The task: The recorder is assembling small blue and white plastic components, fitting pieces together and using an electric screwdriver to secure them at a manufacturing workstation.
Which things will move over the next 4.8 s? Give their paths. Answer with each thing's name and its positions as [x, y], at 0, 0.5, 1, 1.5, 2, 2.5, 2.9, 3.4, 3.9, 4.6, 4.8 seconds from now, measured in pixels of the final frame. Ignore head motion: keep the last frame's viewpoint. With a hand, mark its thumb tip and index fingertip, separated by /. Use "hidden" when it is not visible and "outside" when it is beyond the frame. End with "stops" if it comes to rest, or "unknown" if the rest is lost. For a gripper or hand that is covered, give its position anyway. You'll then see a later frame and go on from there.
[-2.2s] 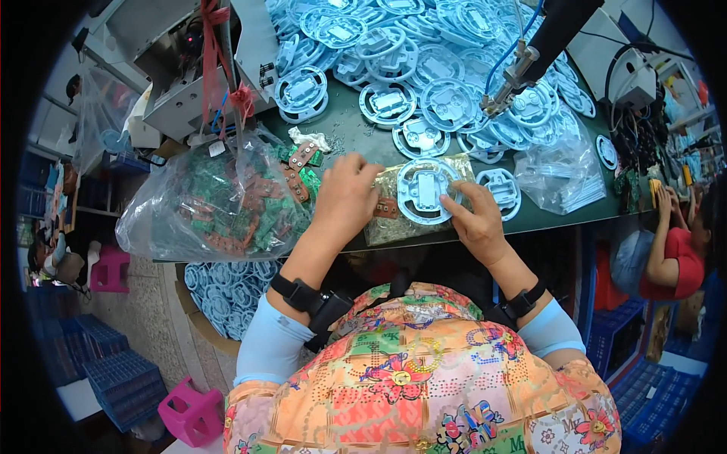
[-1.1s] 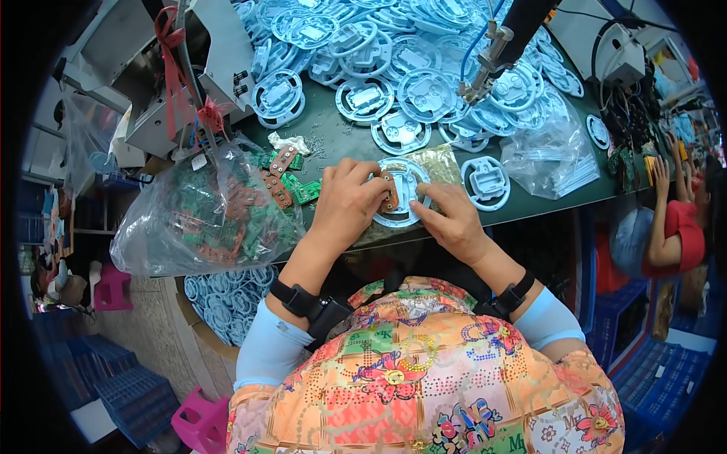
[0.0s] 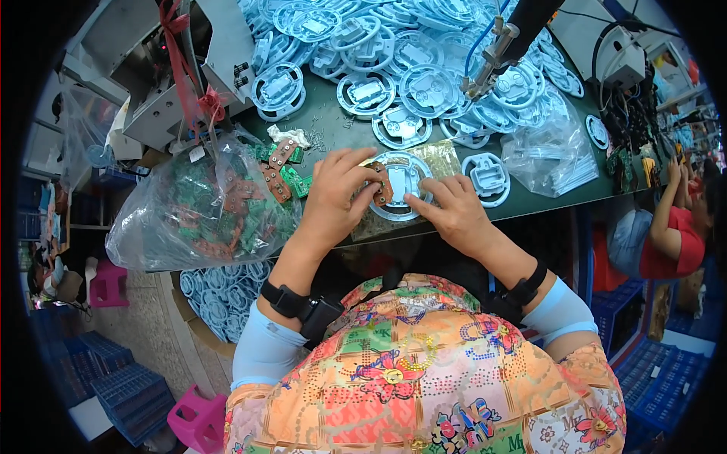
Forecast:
light blue round plastic base: [400, 187] [401, 188] [400, 189] [399, 190] [397, 190] [395, 189] [393, 188] [390, 188] [387, 187] [380, 183] [381, 183]
brown circuit board: [381, 184] [384, 206] [384, 205] [397, 188] [394, 189] [390, 187] [391, 186] [388, 187] [385, 185] [378, 181] [380, 181]
left hand: [374, 191]/[379, 179] [377, 209]/[383, 200] [377, 208]/[384, 198] [390, 192]/[397, 182] [388, 191]/[395, 181] [383, 206]/[389, 186] [382, 209]/[383, 183] [379, 206]/[383, 184] [376, 206]/[379, 184] [371, 201]/[371, 180] [373, 202]/[372, 181]
right hand: [428, 212]/[409, 198] [428, 215]/[405, 205] [430, 213]/[415, 200] [426, 215]/[414, 202] [426, 211]/[414, 198] [424, 215]/[413, 199] [512, 173]/[517, 165] [489, 155]/[498, 143] [548, 160]/[546, 159] [540, 157]/[540, 159] [543, 157]/[544, 157]

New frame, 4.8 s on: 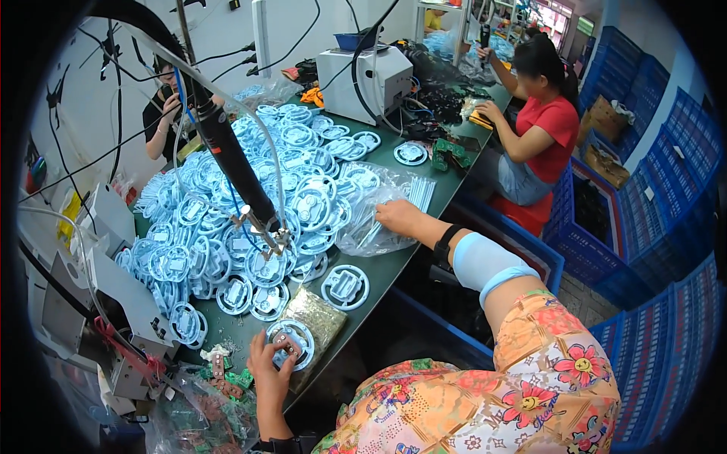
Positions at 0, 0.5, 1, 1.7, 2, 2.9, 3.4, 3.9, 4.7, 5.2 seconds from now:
thin light blue plastic rod: [373, 230] [307, 295] [323, 316] stops
black electric screwdriver: [235, 162] [235, 162] [235, 162] [235, 162] [235, 162] [239, 165] [214, 258] [213, 258] [207, 284] [199, 276]
left hand: [294, 361]/[282, 348] [315, 362]/[288, 340] [317, 363]/[286, 348] [316, 366]/[287, 346] [318, 367]/[289, 346] [323, 368]/[291, 346] [300, 350]/[288, 346] stops
right hand: [384, 221]/[385, 220] [339, 280]/[334, 279] [338, 305]/[336, 302] [331, 309]/[328, 306] [331, 312]/[328, 310] [231, 181]/[228, 166] [200, 264]/[190, 236] [190, 260]/[195, 244] [194, 299]/[191, 275] [176, 275]/[176, 252]

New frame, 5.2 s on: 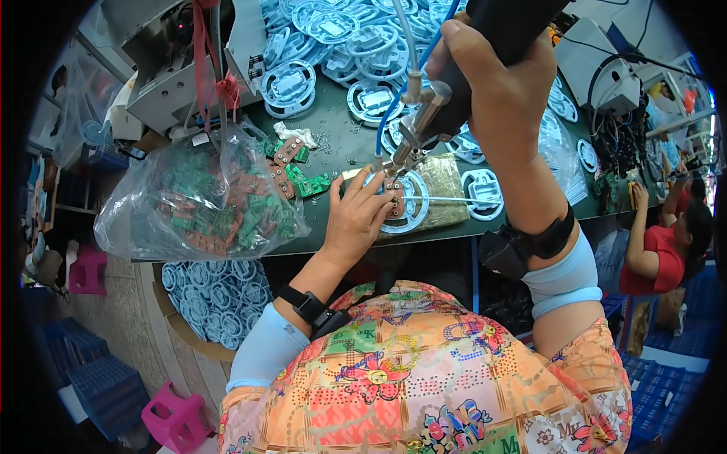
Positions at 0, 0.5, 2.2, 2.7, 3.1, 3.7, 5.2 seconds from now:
black electric screwdriver: [483, 51] [492, 57] [520, 73] [527, 79] [540, 89] [548, 83] [543, 65]
left hand: [387, 206]/[391, 195] [387, 205]/[393, 193] [388, 236]/[390, 202] [393, 234]/[391, 204] [390, 234]/[390, 205] [392, 231]/[392, 195] [370, 199]/[366, 187]
right hand: [446, 17]/[468, 3] [451, 27]/[468, 17] [478, 52]/[486, 31] [485, 67]/[493, 33] [492, 83]/[506, 43] [521, 43]/[529, 37] [543, 11]/[537, 9]

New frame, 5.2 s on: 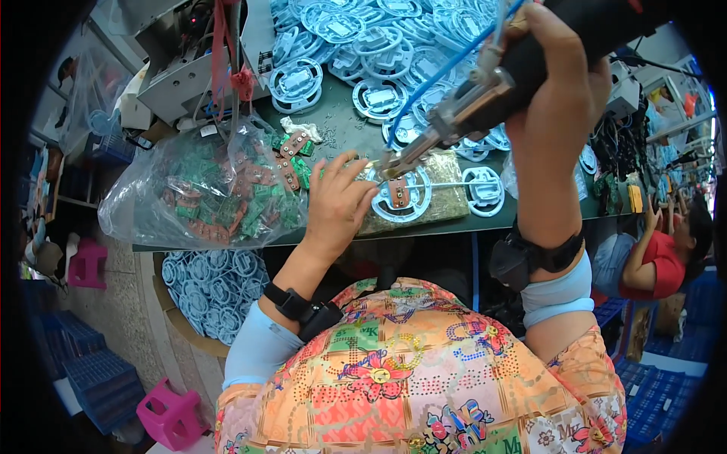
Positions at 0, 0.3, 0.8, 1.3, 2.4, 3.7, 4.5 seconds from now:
black electric screwdriver: [540, 62] [529, 39] [545, 33] [528, 45] [500, 46] [549, 105] [546, 82]
left hand: [374, 193]/[370, 181] [352, 185]/[348, 159] [373, 204]/[371, 180] [383, 212]/[387, 185] [385, 215]/[391, 187] [393, 224]/[395, 191] [390, 223]/[394, 196]
right hand: [536, 9]/[532, 8] [482, 23]/[533, 6] [541, 5]/outside [504, 11]/[514, 7] [465, 16]/[477, 14] [496, 90]/[508, 60] [520, 56]/[520, 42]

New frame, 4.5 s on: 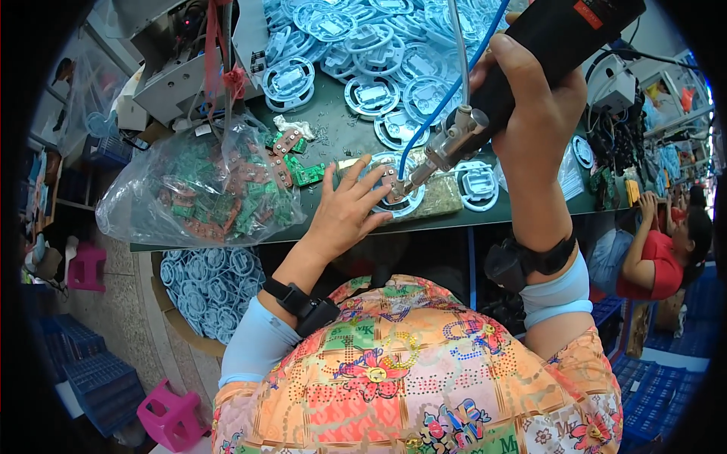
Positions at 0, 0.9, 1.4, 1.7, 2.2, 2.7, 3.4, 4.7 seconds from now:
thin light blue plastic rod: [450, 170] [438, 165] [443, 166] [440, 166] [439, 166] [439, 167] [432, 166] hidden
black electric screwdriver: [528, 68] [533, 53] [536, 31] [536, 31] [536, 31] [567, 22] [554, 43] [524, 90]
left hand: [383, 218]/[387, 191] [386, 190]/[392, 155] [390, 187]/[396, 148] [391, 186]/[397, 150] [387, 189]/[397, 148] [382, 191]/[391, 152] [391, 186]/[394, 150] [397, 182]/[398, 151]
right hand: [501, 43]/[502, 31] [504, 92]/[545, 62] [420, 218]/[402, 193] [419, 220]/[398, 194] [541, 129]/[547, 115] [530, 17]/[608, 11] [519, 36]/[518, 10] [498, 66]/[500, 32]

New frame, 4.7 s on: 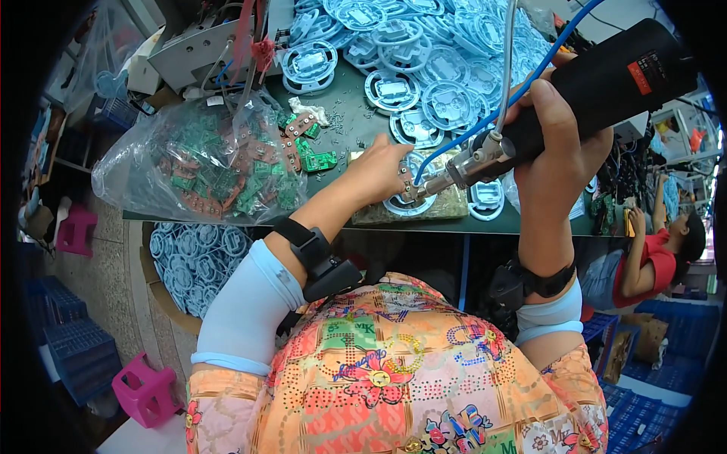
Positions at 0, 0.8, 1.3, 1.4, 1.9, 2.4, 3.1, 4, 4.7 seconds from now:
black electric screwdriver: [562, 111] [575, 139] [572, 100] [569, 100] [573, 119] [550, 64] [518, 49] [565, 52] [565, 52]
light blue round plastic cover: [450, 106] [450, 106] [450, 106] [450, 106] [450, 106] [450, 106] [450, 106] [450, 106] [427, 104]
left hand: [406, 180]/[410, 149] [407, 180]/[411, 148] [389, 190]/[407, 151] [393, 191]/[409, 150] [393, 190]/[409, 153] [395, 191]/[389, 153] [399, 187]/[396, 151] [394, 160]/[385, 138] [379, 196]/[374, 162]
right hand: [539, 84]/[543, 51] [551, 117]/[563, 87] [542, 77]/[550, 43] [533, 80]/[542, 46] [537, 94]/[547, 66] [522, 36]/[532, 10] [482, 23]/[489, 20] [570, 112]/[604, 101] [424, 109]/[429, 96]

